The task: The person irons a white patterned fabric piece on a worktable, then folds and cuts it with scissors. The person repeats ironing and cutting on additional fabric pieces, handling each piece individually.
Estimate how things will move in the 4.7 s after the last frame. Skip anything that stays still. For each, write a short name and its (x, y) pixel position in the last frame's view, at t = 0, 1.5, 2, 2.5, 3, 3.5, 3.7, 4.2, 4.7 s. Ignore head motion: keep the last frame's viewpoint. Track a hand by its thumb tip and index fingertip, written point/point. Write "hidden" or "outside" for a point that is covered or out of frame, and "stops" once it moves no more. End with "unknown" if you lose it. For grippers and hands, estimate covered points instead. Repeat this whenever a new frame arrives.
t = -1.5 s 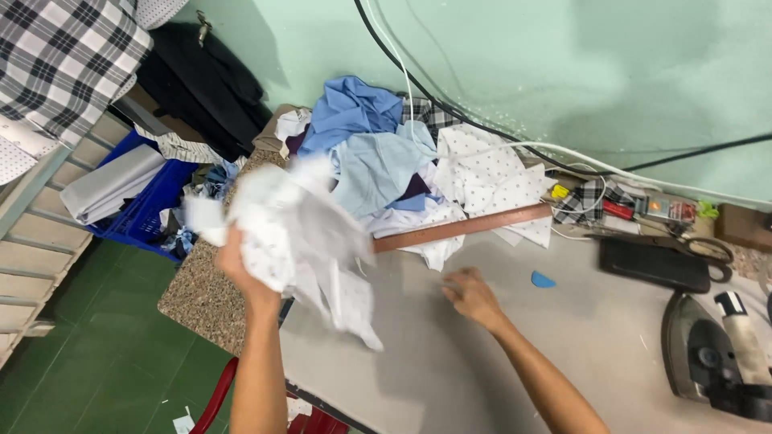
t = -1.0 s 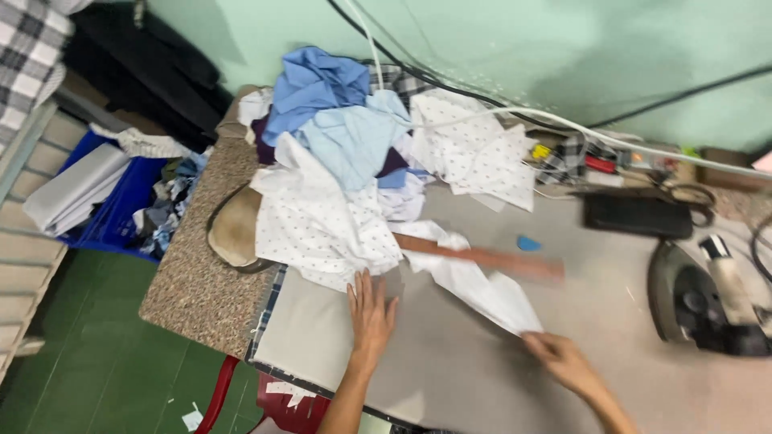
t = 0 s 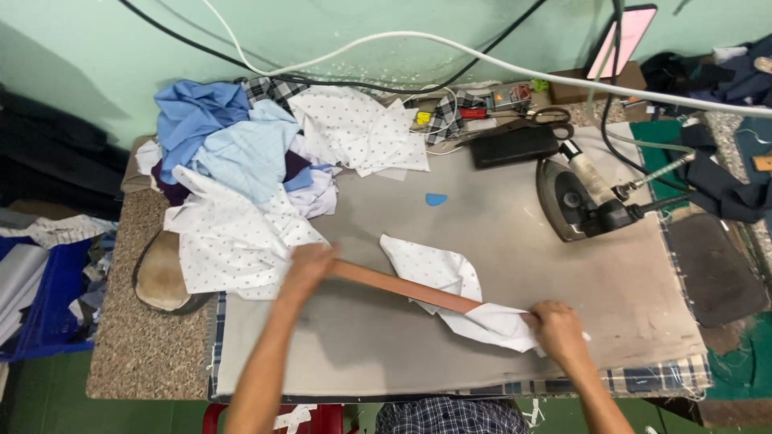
wooden ruler: (434, 297) (278, 228) stops
large white patterned fabric piece: (458, 289) (579, 369) (466, 310) (434, 309) (522, 306) (445, 316) stops
steam iron: (579, 199) (579, 199) (579, 199) (579, 199) (579, 199) (579, 199) (576, 202) (578, 285) (409, 330)
left hand: (333, 252)/(331, 259) (483, 292)/(495, 292) (500, 365)/(505, 367) (350, 360)/(337, 345) (416, 343)/(402, 315) (358, 365)/(333, 335) (435, 362)/(418, 329) (500, 358)/(480, 316) (309, 352)/(281, 338)
right hand: (523, 314)/(531, 316) (670, 394)/(657, 368) (378, 317)/(367, 308) (495, 318)/(505, 286) (580, 333)/(604, 303) (592, 216)/(595, 191) (577, 185)/(589, 176) (572, 266)/(575, 243) (377, 337)/(393, 319)

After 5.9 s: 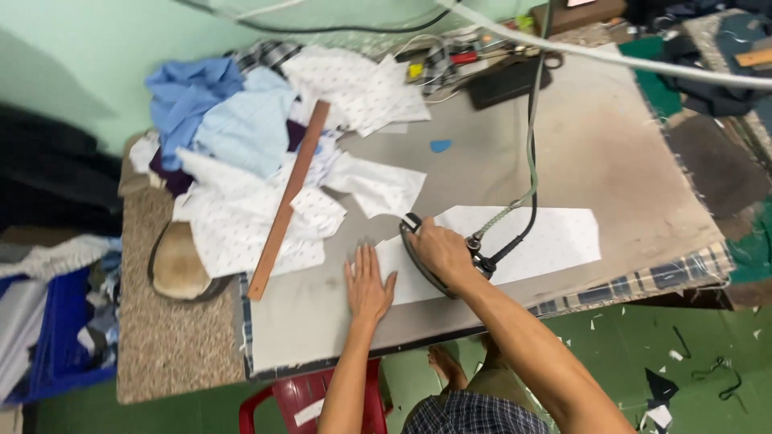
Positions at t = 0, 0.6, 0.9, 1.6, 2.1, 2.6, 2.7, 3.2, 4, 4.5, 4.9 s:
steam iron: (437, 256) (526, 235) (563, 232) (613, 205) (619, 165) (420, 247) (386, 257) (375, 276) (619, 183) (635, 153) (613, 119)
left hand: (396, 271)/(373, 248) (400, 269)/(377, 246) (400, 268)/(377, 246) (398, 266)/(377, 243) (345, 303)/(317, 298) (332, 313)/(306, 312) (330, 317)/(303, 316) (347, 305)/(319, 296) (401, 266)/(373, 246) (368, 283)/(341, 272) (414, 218)/(406, 214)
right hand: (410, 234)/(428, 238) (510, 205)/(527, 213) (550, 205)/(572, 213) (601, 175)/(623, 183) (599, 155)/(623, 149) (400, 253)/(411, 234) (363, 264)/(376, 246) (342, 286)/(360, 271) (608, 152)/(627, 166) (651, 165)/(664, 138) (640, 140)/(640, 103)

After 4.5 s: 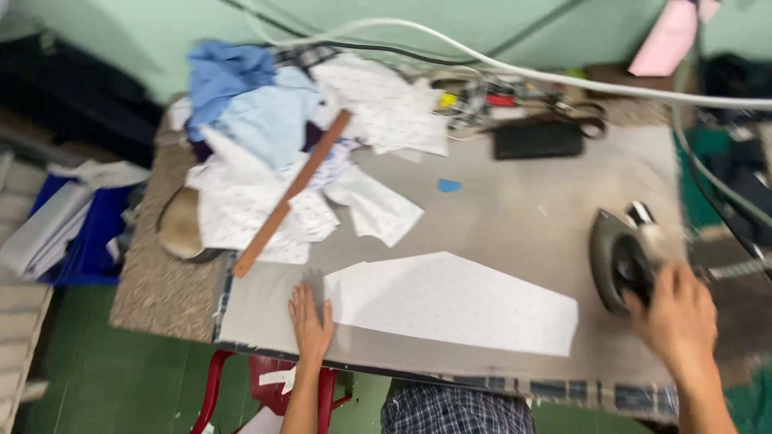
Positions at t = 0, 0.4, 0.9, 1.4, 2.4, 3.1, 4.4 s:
white patterned yoke piece with neckline: (378, 206) (377, 208) (463, 281) (438, 304) (454, 242) (443, 310) (441, 309)
steam iron: (627, 265) (624, 219) stops
left hand: (327, 302)/(308, 283) (391, 253)/(385, 246) (447, 277)/(450, 274) (402, 294)/(397, 284) (318, 271)/(327, 266) (342, 312)/(336, 296) (396, 337)/(379, 306)
right hand: (637, 286)/(663, 262) (640, 252)/(650, 216) (479, 309)/(501, 241) (481, 317)/(485, 329) (598, 311)/(584, 307) (554, 347)/(559, 325) (488, 353)/(507, 321)

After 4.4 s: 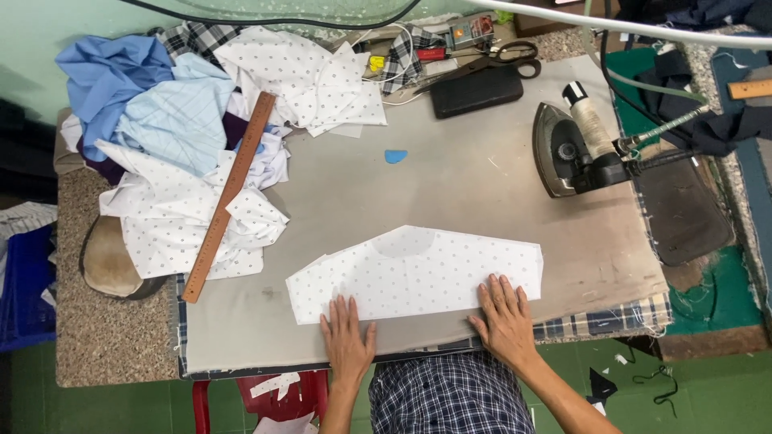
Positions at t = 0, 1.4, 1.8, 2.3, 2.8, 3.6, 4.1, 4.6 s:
steam iron: (575, 151) (575, 151) (575, 151) (574, 152) (478, 267) (282, 309) (381, 288) (437, 276)
left hand: (374, 324)/(350, 298) (361, 327)/(329, 307) (371, 333)/(339, 313) (385, 354)/(352, 342) (326, 354)/(294, 344) (251, 377)/(227, 355) (332, 298)/(311, 271) (335, 296)/(316, 269)
right hand: (468, 318)/(480, 283) (476, 299)/(477, 266) (557, 177)/(595, 140) (569, 117)/(581, 122) (454, 259)/(478, 255) (230, 317)/(256, 304) (343, 278)/(368, 280) (415, 255)/(438, 262)

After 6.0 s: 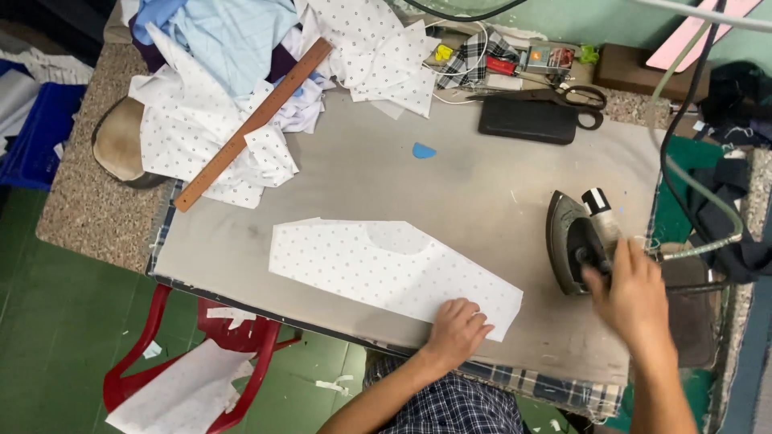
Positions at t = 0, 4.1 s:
white patterned yoke piece with neckline: (393, 277) (312, 246)
steam iron: (585, 245) (518, 243)
left hand: (493, 326)/(484, 316) (373, 279)/(359, 259)

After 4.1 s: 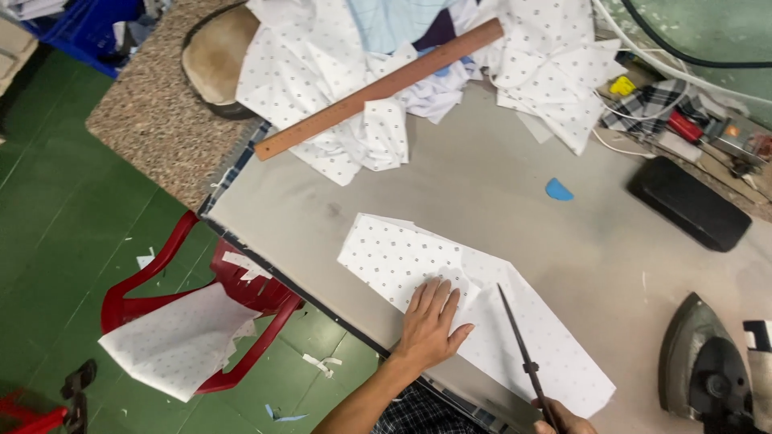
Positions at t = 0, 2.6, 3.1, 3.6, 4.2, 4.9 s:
large tailor scissors: hidden hidden hidden (530, 373) (521, 378) (514, 372)
left hand: (471, 324)/(456, 291) (406, 277)/(384, 258) (394, 275)/(375, 253) (397, 275)/(375, 252) (481, 326)/(467, 281) (484, 329)/(478, 285)

